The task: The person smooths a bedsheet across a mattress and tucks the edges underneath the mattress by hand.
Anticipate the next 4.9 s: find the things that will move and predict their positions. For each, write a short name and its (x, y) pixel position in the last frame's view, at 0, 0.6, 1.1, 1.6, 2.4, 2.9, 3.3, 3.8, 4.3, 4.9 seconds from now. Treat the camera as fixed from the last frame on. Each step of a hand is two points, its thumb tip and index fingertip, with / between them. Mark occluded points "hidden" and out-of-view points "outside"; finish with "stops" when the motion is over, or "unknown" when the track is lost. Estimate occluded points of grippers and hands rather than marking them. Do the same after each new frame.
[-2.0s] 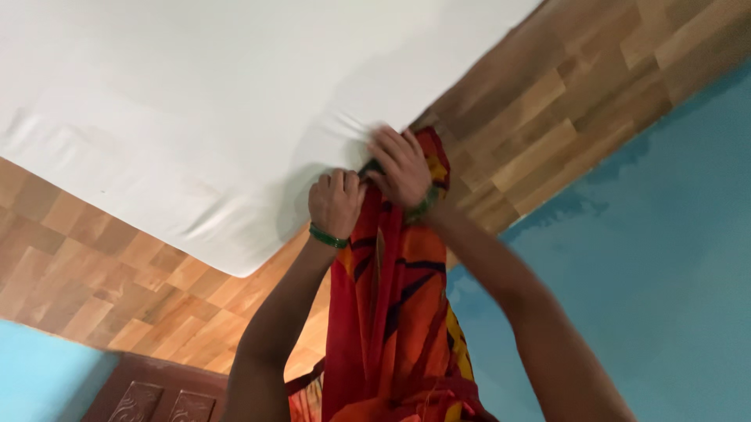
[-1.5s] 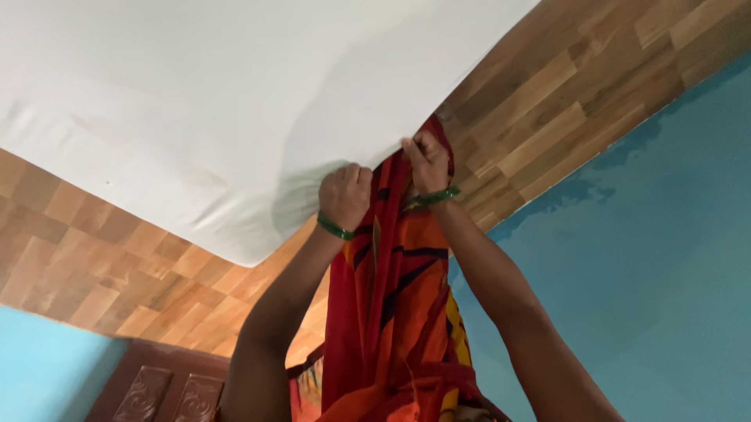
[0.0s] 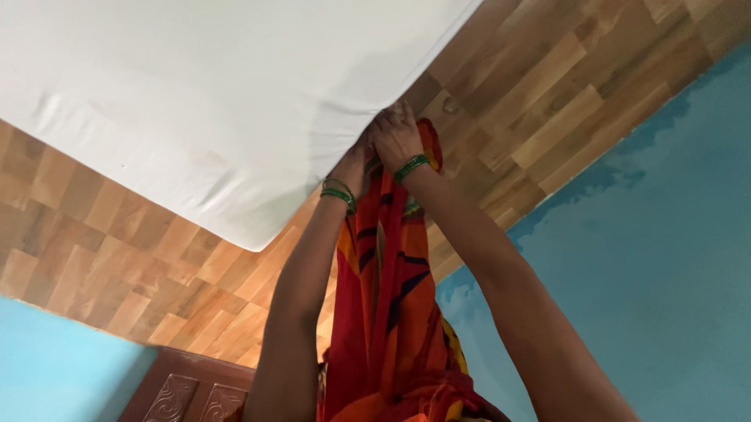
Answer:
white bedsheet: (241, 84) (251, 89) (258, 91) (277, 83) (218, 84) (219, 82) (230, 80) (266, 86) (271, 84) (269, 80)
left hand: (364, 165)/(360, 122) (379, 169)/(377, 124) (340, 202)/(320, 173) (348, 205)/(327, 178) (327, 180)/(317, 175) (306, 165)/(308, 164) (245, 184)/(236, 196) (237, 199)/(240, 212) (231, 213)/(236, 221) (237, 215)/(245, 222)
right hand: (378, 136)/(373, 118) (392, 131)/(388, 111) (362, 175)/(349, 153) (361, 179)/(359, 169) (353, 125)/(352, 127) (349, 116)/(355, 129) (321, 145)/(324, 155) (312, 166)/(317, 176) (310, 179)/(311, 188) (281, 188)/(283, 196)

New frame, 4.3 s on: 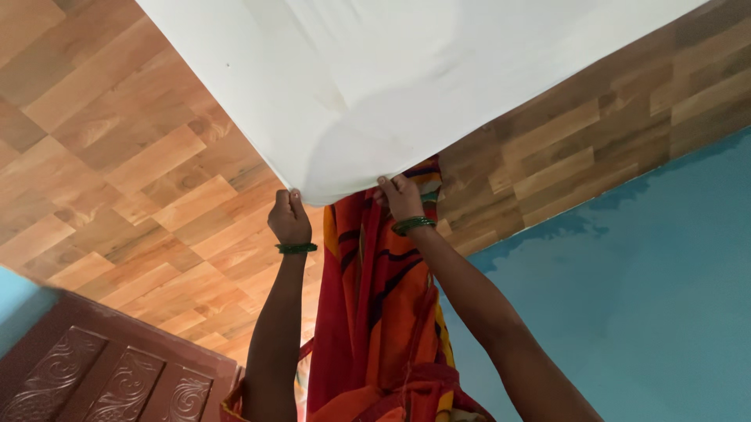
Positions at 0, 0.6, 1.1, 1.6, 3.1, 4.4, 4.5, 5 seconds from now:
white bedsheet: (375, 73) (377, 68) (377, 77) (368, 76) (365, 72) (333, 61) (326, 61) (328, 43)
left hand: (294, 191)/(296, 200) (302, 194)/(306, 203) (302, 198)/(304, 197) (303, 202)/(288, 185) (293, 201)/(291, 184) (391, 186)/(385, 162) (399, 169)/(394, 140) (412, 162)/(392, 119)
right hand: (381, 176)/(377, 185) (349, 178)/(346, 186) (345, 189)/(341, 193) (353, 203)/(351, 177) (352, 203)/(349, 180) (402, 155)/(399, 137) (417, 138)/(414, 123) (420, 125)/(416, 110)

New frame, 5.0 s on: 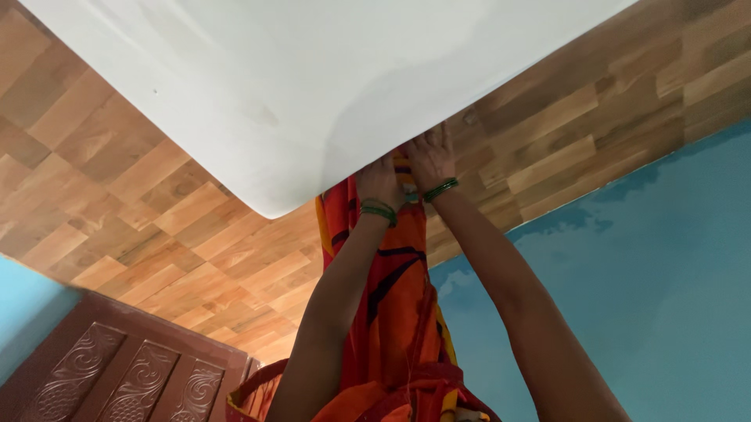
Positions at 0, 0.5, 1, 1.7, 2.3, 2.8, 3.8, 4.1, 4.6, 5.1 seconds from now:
white bedsheet: (317, 76) (327, 70) (319, 69) (312, 71) (322, 64) (332, 64) (338, 72) (343, 74) (343, 77) (369, 3)
left hand: (405, 188)/(383, 147) (401, 193)/(383, 171) (396, 178)/(384, 169) (398, 180)/(381, 159) (418, 181)/(405, 180) (431, 169)/(417, 152) (447, 154)/(434, 123) (431, 163)/(429, 135) (432, 172)/(435, 138) (449, 92)/(442, 60)
right hand: (411, 150)/(407, 136) (414, 156)/(412, 143) (404, 163)/(403, 144) (438, 133)/(433, 111) (437, 148)/(439, 134) (432, 149)/(432, 138) (460, 135)/(449, 117) (457, 137)/(463, 133) (450, 75)/(449, 51) (440, 35)/outside

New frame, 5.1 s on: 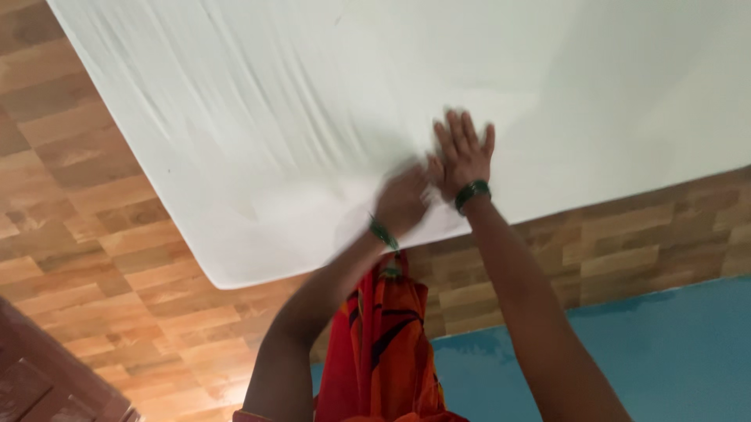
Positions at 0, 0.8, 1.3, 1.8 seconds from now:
white bedsheet: (387, 117) (398, 94) (416, 81) (412, 87)
left hand: (430, 200)/(430, 175) (407, 57)/(387, 12) (386, 79)/(369, 34) (377, 80)/(364, 40)
right hand: (432, 157)/(438, 121) (428, 184)/(432, 154) (429, 146)/(428, 111) (404, 147)/(388, 115)

